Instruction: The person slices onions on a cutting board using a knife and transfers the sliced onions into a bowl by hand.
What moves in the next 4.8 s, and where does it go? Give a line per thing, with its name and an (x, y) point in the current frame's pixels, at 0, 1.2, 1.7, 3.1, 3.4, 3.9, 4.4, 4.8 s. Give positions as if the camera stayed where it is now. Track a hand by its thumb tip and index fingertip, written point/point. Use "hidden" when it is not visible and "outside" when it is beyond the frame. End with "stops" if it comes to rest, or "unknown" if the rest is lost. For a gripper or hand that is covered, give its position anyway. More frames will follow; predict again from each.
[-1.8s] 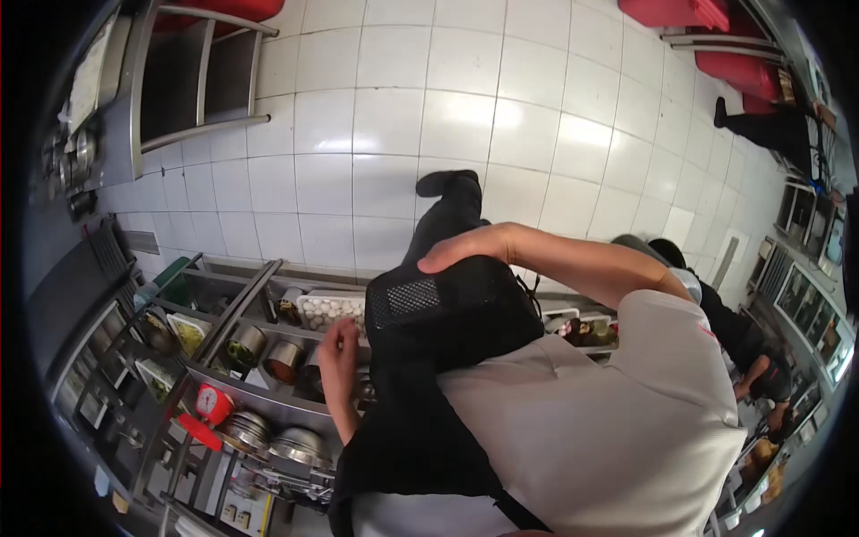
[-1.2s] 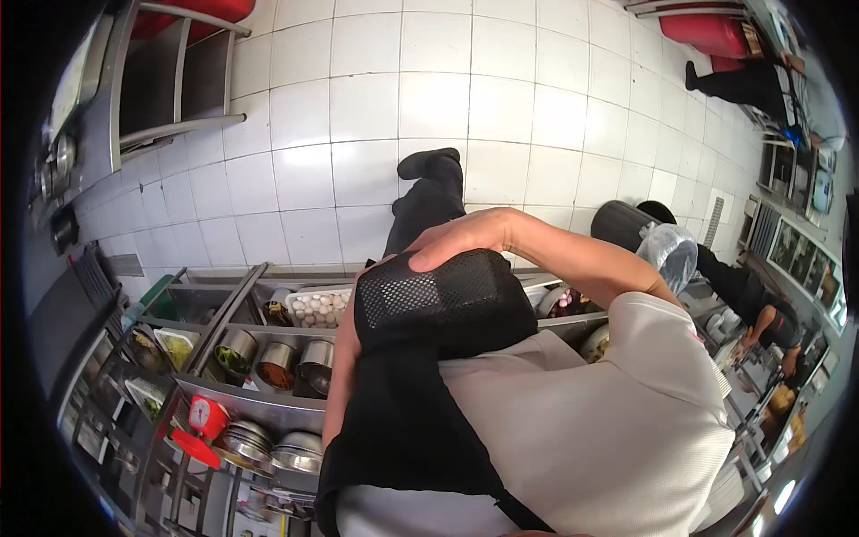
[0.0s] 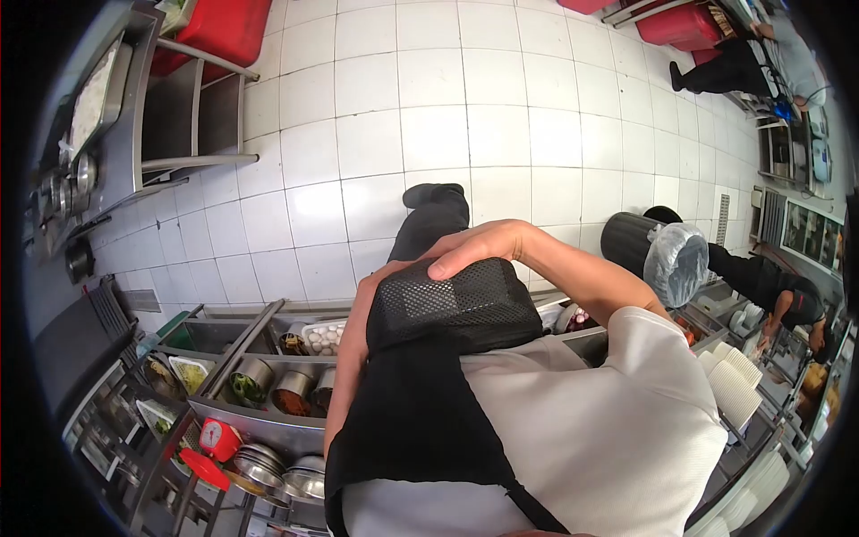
small peeled shallot: hidden hidden hidden hidden hidden hidden (625, 422) (633, 445)
left hand: (416, 291)/(420, 269) (415, 269)/(419, 246) (354, 287)/(356, 287) (427, 401)/(420, 398) (474, 412)/(471, 406) (638, 432)/(634, 433) (627, 418)/(624, 421) (632, 444)/(630, 445)
right hand: (429, 273)/(415, 281) (430, 239)/(420, 268) (462, 199)/(455, 217) (473, 306)/(470, 310) (508, 329)/(507, 340) (571, 355)/(579, 361) (519, 435)/(513, 444) (526, 436)/(515, 440)

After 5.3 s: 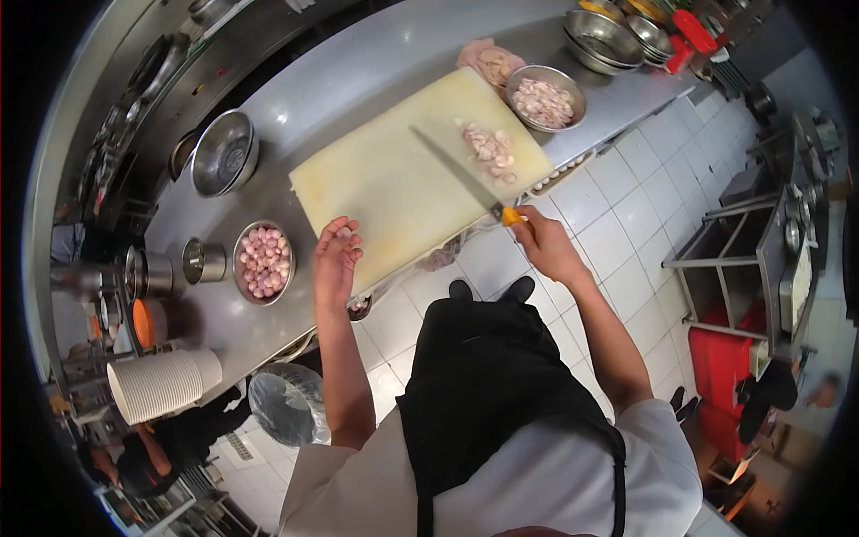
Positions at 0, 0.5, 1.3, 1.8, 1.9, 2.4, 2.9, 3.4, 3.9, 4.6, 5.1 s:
chef's knife with orange handle: (483, 196) (500, 168) (495, 155) (514, 142) (515, 145) (522, 172) (515, 181) (549, 196) (610, 204) (557, 203) (461, 197)
small peeled shallot: (344, 234) hidden hidden (493, 118) (493, 122) (485, 132) (434, 127) (400, 226) (400, 220) (447, 211) (451, 207)
left hand: (343, 235)/(345, 219) (390, 228)/(395, 225) (493, 144)/(479, 133) (496, 133)/(469, 121) (492, 130)/(465, 117) (484, 123)/(466, 116) (439, 134)/(438, 133) (410, 225)/(406, 214) (410, 220)/(402, 209) (449, 215)/(451, 201) (452, 214)/(451, 205)
right hand: (518, 223)/(518, 211) (518, 197)/(516, 184) (526, 195)/(529, 185) (536, 193)/(553, 185) (538, 196)/(555, 188) (545, 216)/(560, 206) (537, 226)/(553, 215) (562, 246)/(570, 238) (600, 249)/(617, 238) (557, 253)/(571, 232) (477, 243)/(475, 200)

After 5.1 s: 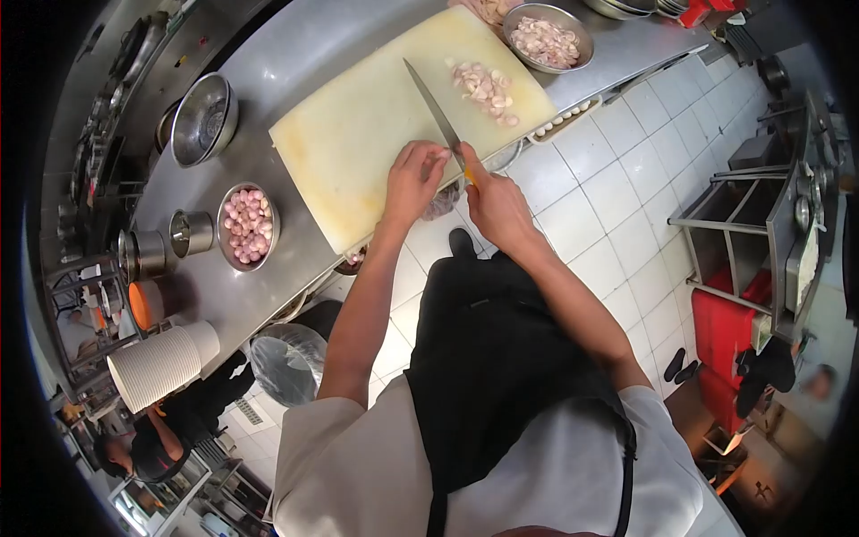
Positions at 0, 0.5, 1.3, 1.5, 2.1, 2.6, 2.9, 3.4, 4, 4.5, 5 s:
chef's knife with orange handle: (454, 142) (456, 144) (452, 144) (454, 140) (452, 139) (452, 139) (452, 143) (451, 141) (448, 141) (446, 139) (456, 122)
right hand: (472, 192)/(469, 144) (477, 186)/(471, 142) (469, 187)/(467, 142) (473, 183)/(469, 138) (472, 183)/(469, 136) (468, 184)/(469, 138) (468, 186)/(468, 138) (469, 181)/(468, 134) (467, 184)/(467, 135) (464, 182)/(462, 137) (476, 160)/(472, 115)

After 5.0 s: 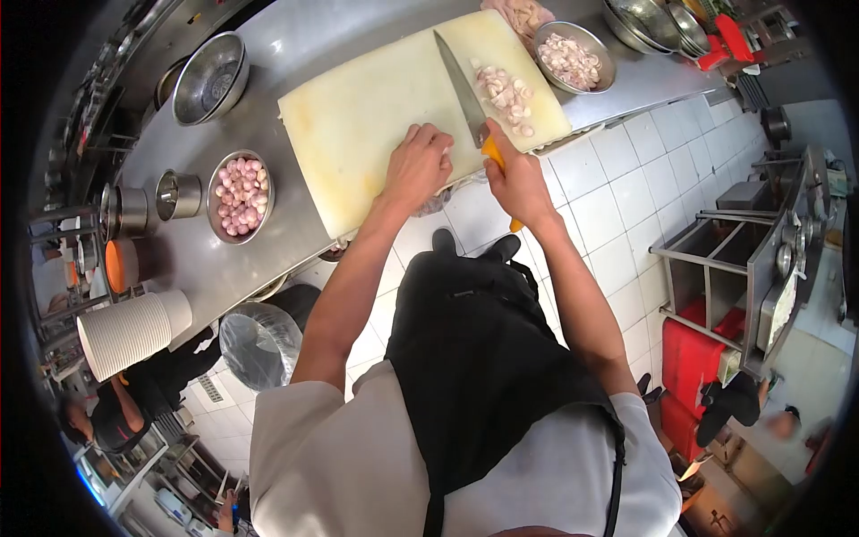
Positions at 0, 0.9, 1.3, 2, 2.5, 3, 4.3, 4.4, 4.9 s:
chef's knife with orange handle: (476, 124) (458, 137) (459, 137) (443, 142) (442, 143) (443, 138) (441, 137) (442, 136) (457, 136)
left hand: (444, 155)/(449, 141) (438, 152)/(436, 145) (437, 155)/(439, 142) (430, 161)/(431, 151) stops
right hand: (489, 165)/(494, 120) (472, 176)/(472, 130) (476, 178)/(474, 133) (456, 184)/(459, 140) (454, 187)/(458, 142) (454, 180)/(459, 135) (453, 181)/(460, 135) (453, 178)/(459, 133) (468, 178)/(474, 134)

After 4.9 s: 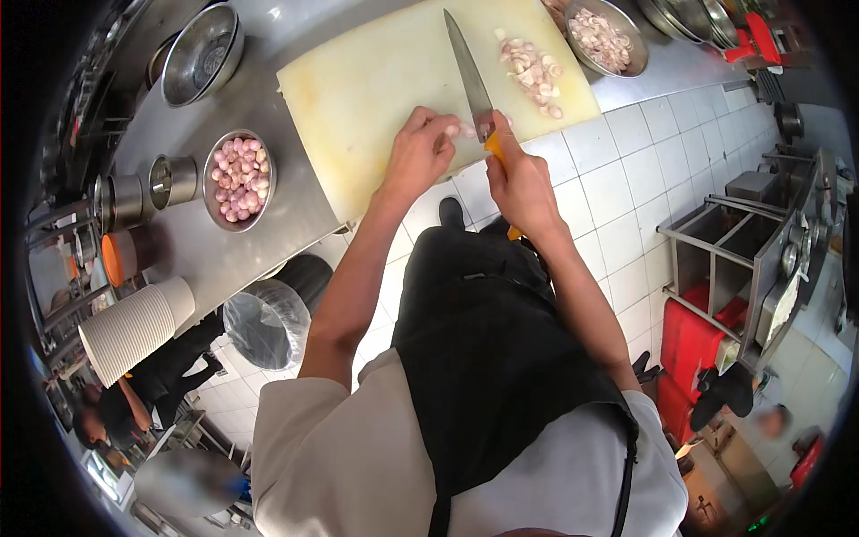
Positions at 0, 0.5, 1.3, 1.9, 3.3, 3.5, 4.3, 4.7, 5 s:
chef's knife with orange handle: (482, 115) (460, 130) (453, 132) stops
small peeled shallot: (454, 130) (440, 142) stops
left hand: (446, 139)/(451, 123) (441, 146)/(441, 138) stops
right hand: (493, 162)/(502, 115) (473, 178)/(479, 127) (467, 181)/(470, 128) (472, 181)/(474, 128) (463, 176)/(467, 127) (472, 178)/(475, 125) stops

